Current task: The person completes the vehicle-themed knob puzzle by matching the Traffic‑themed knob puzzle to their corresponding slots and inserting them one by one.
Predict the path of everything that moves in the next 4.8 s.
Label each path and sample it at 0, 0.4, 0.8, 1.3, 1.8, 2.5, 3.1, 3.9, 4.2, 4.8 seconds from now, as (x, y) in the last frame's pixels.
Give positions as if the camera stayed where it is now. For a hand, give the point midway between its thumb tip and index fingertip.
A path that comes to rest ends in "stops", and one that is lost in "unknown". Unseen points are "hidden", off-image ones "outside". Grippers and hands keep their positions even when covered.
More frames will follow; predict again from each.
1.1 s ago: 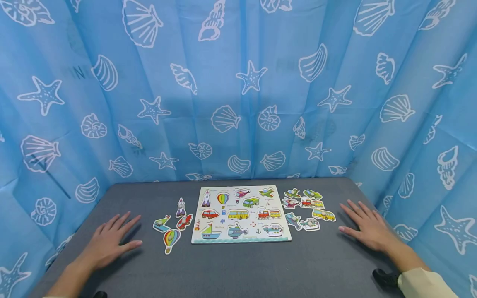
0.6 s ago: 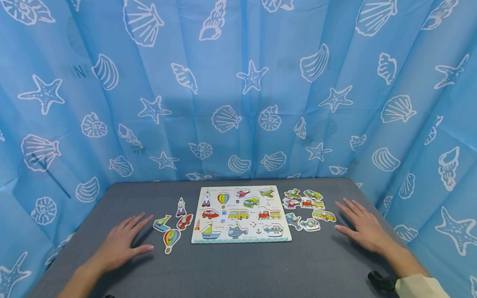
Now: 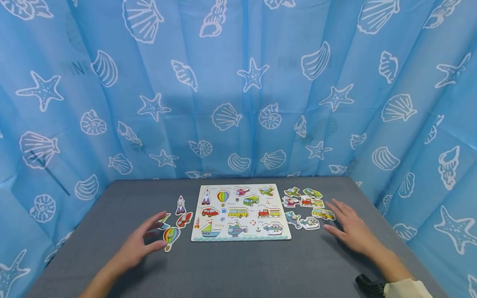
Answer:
blue submarine puzzle piece: (294, 219) (294, 219) (294, 219) (294, 219) (294, 219) (291, 217) (291, 217) (285, 213) (277, 214) (265, 220)
left hand: (171, 225) (184, 228) (193, 231) (198, 230) (199, 228) (199, 237) stops
right hand: (329, 214) (322, 214) (312, 215) (300, 218) (297, 218) (297, 217) (298, 217) (289, 212) (281, 213) (270, 217)

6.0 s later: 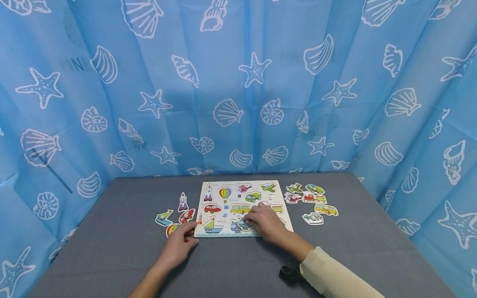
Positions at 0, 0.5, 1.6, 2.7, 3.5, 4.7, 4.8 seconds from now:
right hand: (250, 222) (243, 224) (240, 224) (250, 216) (281, 211) (316, 220) (316, 220)

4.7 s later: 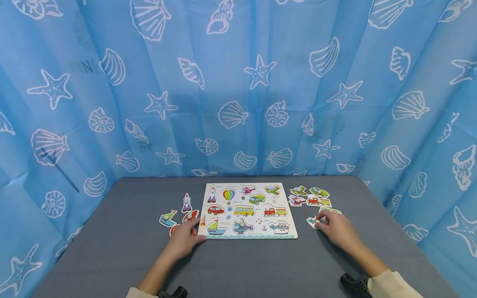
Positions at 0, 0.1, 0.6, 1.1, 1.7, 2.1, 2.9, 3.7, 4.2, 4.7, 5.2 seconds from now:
white ship puzzle piece: (315, 222) (315, 222) (314, 223) (304, 222) (292, 227) (286, 227) (279, 228) stops
right hand: (321, 223) (321, 223) (320, 224) (310, 223) (300, 226) (294, 227) (283, 229) (281, 229) (286, 221) (296, 210) (302, 201)

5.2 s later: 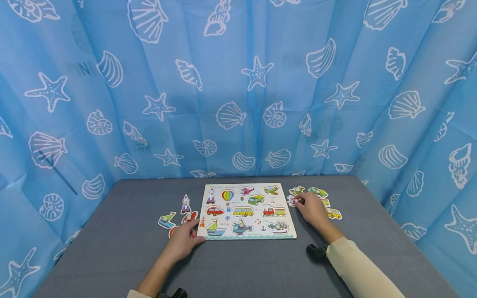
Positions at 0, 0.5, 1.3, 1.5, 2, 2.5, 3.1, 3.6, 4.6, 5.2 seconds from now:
pink helicopter puzzle piece: (294, 200) (294, 198) (285, 190) (281, 188) (263, 189) (248, 191) stops
right hand: (300, 201) (300, 200) (292, 190) (287, 188) (269, 189) (258, 192) (254, 191) (252, 190) (249, 190) (256, 189)

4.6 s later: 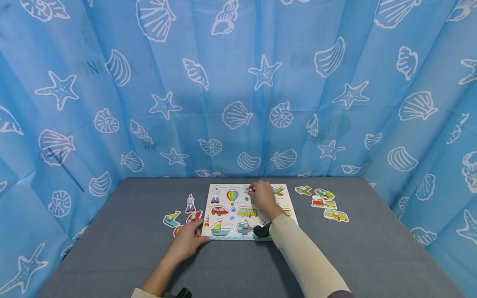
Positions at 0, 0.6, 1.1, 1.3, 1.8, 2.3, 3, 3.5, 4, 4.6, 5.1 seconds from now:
green airplane puzzle piece: (303, 190) (303, 190) (303, 190) (303, 190) (303, 190) (302, 190) (302, 189) (297, 188) (286, 187) (276, 190) (275, 190)
right hand: (254, 190) (261, 189) (276, 193) (283, 193) (298, 189) (306, 189) (308, 190) (301, 188) (289, 188) (279, 190) (279, 190)

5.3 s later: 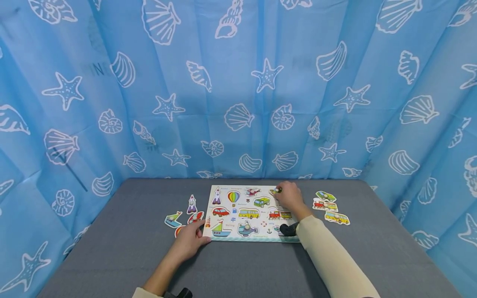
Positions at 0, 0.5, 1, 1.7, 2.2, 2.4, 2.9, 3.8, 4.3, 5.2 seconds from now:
green truck puzzle piece: (326, 196) (326, 196) (326, 196) (326, 196) (326, 196) (326, 196) (325, 196) (325, 196) (324, 196) (311, 195)
right hand: (280, 191) (280, 191) (280, 192) (280, 193) (283, 192) (287, 191) (308, 190) (332, 197) (331, 197) (318, 194)

